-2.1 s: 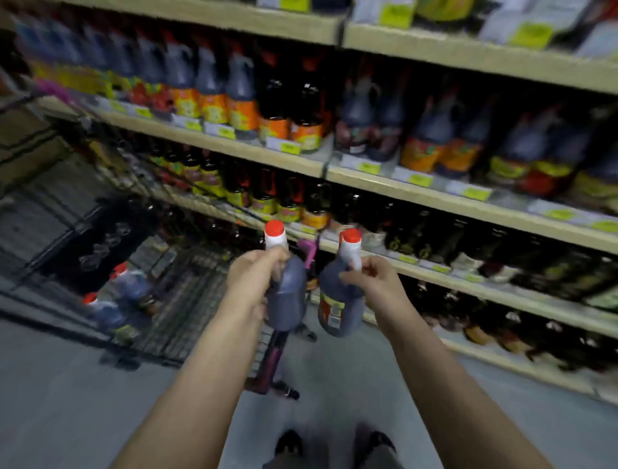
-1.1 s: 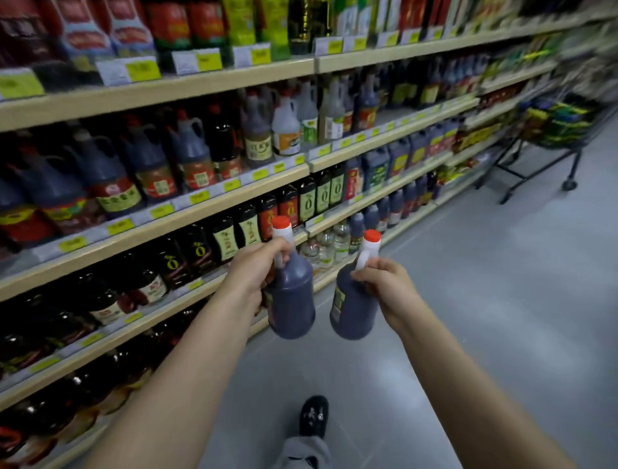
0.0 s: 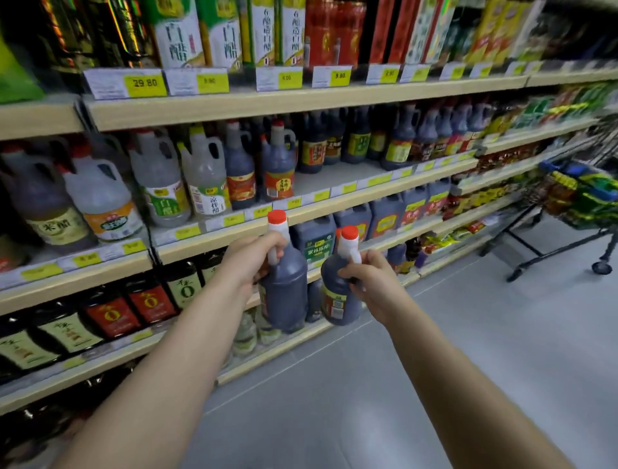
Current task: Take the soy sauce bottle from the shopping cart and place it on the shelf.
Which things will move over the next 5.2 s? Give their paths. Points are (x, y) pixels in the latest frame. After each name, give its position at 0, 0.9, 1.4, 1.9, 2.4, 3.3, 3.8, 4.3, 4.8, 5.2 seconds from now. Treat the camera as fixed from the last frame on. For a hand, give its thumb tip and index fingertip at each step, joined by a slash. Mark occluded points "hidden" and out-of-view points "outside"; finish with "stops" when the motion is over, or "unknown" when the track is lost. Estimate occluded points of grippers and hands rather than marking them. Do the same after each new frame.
dark jug with yellow and maroon label: (342, 285) (343, 137) (323, 151) (315, 154) (313, 153) (323, 150) stops
dark jug with red and cream label: (284, 283) (330, 185) (325, 196) (327, 200) (328, 196) (379, 187) (356, 151) (339, 153) stops
left hand: (284, 240)/(278, 251) (314, 177)/(316, 181) (301, 183)/(306, 183) (303, 185)/(308, 185) (309, 178)/(313, 180) (376, 164)/(380, 165) (319, 185)/(315, 178) (324, 196)/(314, 186) (330, 204)/(316, 190) (345, 284)/(342, 283)
right hand: (339, 272)/(350, 265) (332, 144)/(351, 141) (307, 150)/(320, 141) (301, 171)/(313, 153) (309, 172)/(314, 159) (352, 213)/(364, 197) (343, 173)/(352, 151) (333, 175)/(338, 160) (349, 185)/(354, 169) (358, 273)/(354, 270)

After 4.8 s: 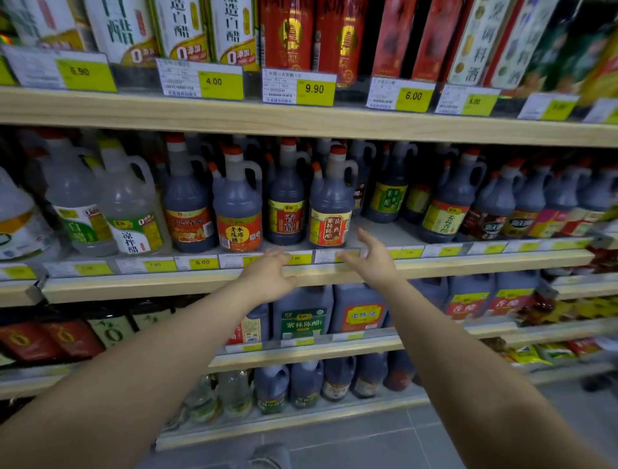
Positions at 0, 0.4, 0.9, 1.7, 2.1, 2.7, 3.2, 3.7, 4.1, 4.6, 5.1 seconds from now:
left hand: (296, 276)/(288, 249) (235, 437)/(241, 429) outside unknown
right hand: (337, 252)/(358, 231) (260, 429)/(262, 413) outside outside unknown

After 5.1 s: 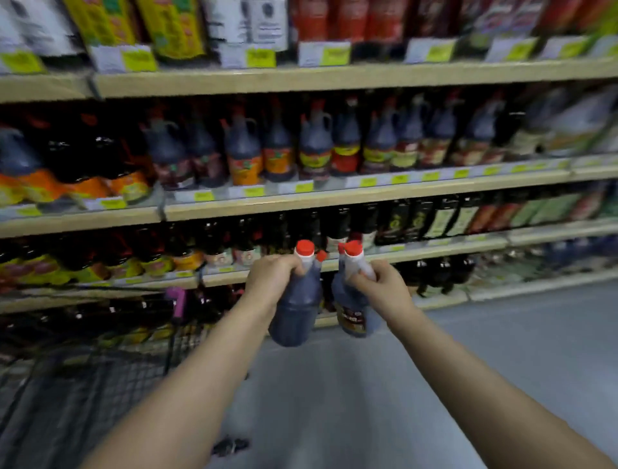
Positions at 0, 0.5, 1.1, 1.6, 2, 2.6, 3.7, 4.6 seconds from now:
dark jug with brown label: (354, 295) outside outside outside outside outside outside outside
dark jug with green label: (296, 300) (539, 294) outside outside outside outside outside outside
left hand: (306, 268)/(303, 280) (566, 262)/(566, 263) outside outside outside outside outside outside
right hand: (347, 275)/(367, 284) outside outside outside outside outside outside outside

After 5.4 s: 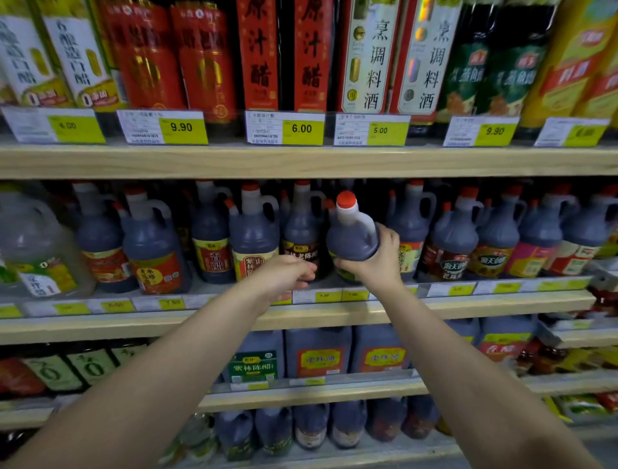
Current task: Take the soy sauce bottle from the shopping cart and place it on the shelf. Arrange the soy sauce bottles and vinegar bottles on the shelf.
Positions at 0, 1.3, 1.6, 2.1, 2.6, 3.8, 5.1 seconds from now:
left hand: (311, 269)/(319, 266) (323, 268)/(308, 233) (316, 260)/(307, 215) (325, 244)/(314, 206) (323, 242)/(314, 209) (254, 260)/(252, 243) (231, 259)/(225, 220)
right hand: (332, 261)/(361, 234) (351, 260)/(360, 224) (336, 263)/(349, 217) (339, 266)/(347, 226) (340, 275)/(348, 227) (304, 259)/(313, 230) (245, 262)/(255, 223)

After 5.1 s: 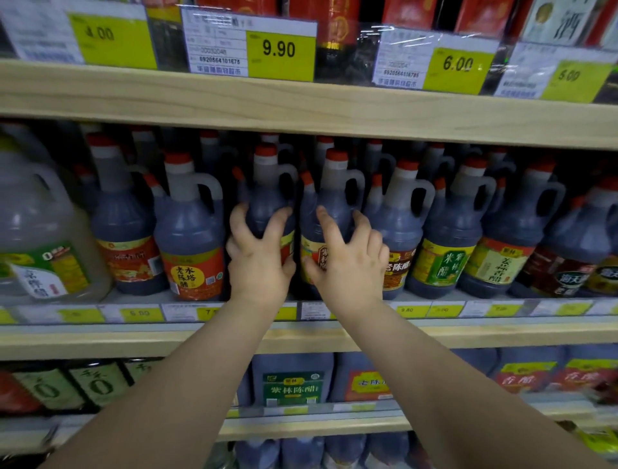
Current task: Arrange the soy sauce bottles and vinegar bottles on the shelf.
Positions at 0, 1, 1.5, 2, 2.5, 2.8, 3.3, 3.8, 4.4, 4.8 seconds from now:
dark jug with yellow and maroon label: (268, 218) (266, 224) (270, 235) stops
dark jug with red and cream label: (328, 222) (330, 226) (329, 236) stops
dark jug with orange-red and yellow label: (191, 237) (191, 237) (191, 237) (191, 231) (195, 229) (199, 227) (195, 237) stops
dark jug with red gold-edged label: (126, 227) (126, 227) (126, 227) (137, 213) (135, 211) (133, 218) (133, 234) stops
clear vinegar jug with yellow cap: (41, 237) (41, 237) (41, 237) (41, 237) (41, 237) (41, 237) (41, 237) (41, 226) (71, 228) (80, 226)
clear vinegar jug with red cap and green label: outside outside outside outside outside outside outside outside (3, 211) outside
left hand: (288, 258)/(285, 208) (292, 247)/(282, 203) (149, 276)/(129, 226) (155, 241)/(146, 176) (157, 244)/(148, 194) (157, 252)/(148, 199) (57, 263)/(70, 239) outside (14, 249)/(1, 197) (8, 262)/outside
right hand: (306, 263)/(325, 213) (307, 265)/(325, 215) (202, 269)/(215, 227) (172, 285)/(181, 221) (179, 278)/(184, 220) (186, 272)/(189, 216) (149, 282)/(149, 243) outside/(2, 213) (29, 266)/(28, 213) (39, 267)/(37, 211)

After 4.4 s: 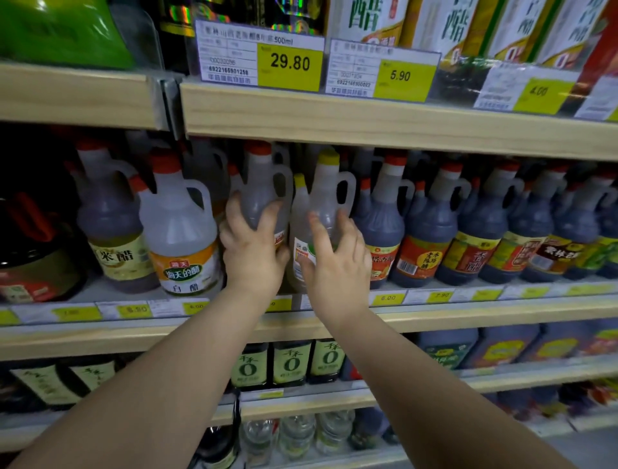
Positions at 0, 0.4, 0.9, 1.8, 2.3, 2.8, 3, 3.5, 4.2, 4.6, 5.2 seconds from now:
clear vinegar jug with red cap and green label: (261, 213) (257, 218) (261, 222) (268, 233) stops
left hand: (284, 246)/(275, 201) (283, 258)/(275, 209) (282, 262)/(276, 210) (142, 251)/(124, 198) (150, 257)/(131, 203) (149, 262)/(123, 208) (148, 262)/(124, 204) outside unknown
right hand: (303, 261)/(315, 216) (303, 261)/(314, 214) (313, 257)/(315, 208) (161, 271)/(170, 219) (166, 265)/(174, 219) (167, 258)/(179, 215) (170, 264)/(179, 217) (24, 350)/(71, 314) unknown

